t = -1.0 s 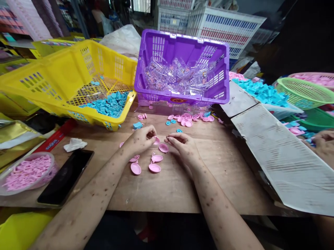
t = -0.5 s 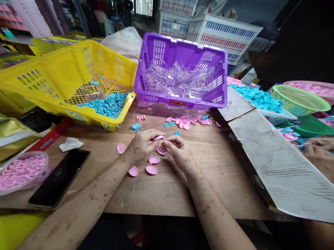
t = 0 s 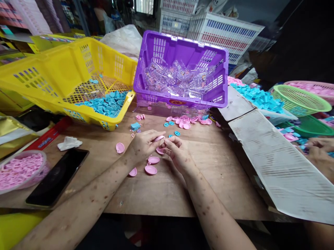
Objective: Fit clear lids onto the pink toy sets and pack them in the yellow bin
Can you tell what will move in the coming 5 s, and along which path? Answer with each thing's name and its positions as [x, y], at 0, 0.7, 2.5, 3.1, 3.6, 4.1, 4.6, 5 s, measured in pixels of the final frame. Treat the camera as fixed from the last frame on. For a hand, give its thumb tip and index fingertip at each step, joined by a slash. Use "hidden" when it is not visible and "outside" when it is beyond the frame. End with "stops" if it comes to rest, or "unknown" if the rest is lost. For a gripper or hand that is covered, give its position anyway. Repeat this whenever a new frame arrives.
pink oval toy shell: [159, 139] [161, 139] [157, 131] [148, 126] [137, 123] [140, 128] [142, 133] [147, 131]
left hand: [161, 138]/[166, 133] [164, 140]/[169, 134] [163, 135]/[163, 122] [155, 126]/[152, 123] [141, 125]/[142, 124] [143, 137]/[144, 138] [152, 134]/[153, 135] [160, 128]/[156, 131]
right hand: [165, 140]/[166, 144] [167, 139]/[167, 143] [157, 132]/[156, 128] [172, 141]/[170, 134] [167, 135]/[163, 133] [161, 138]/[156, 136] [155, 136]/[154, 134] [157, 131]/[157, 130]

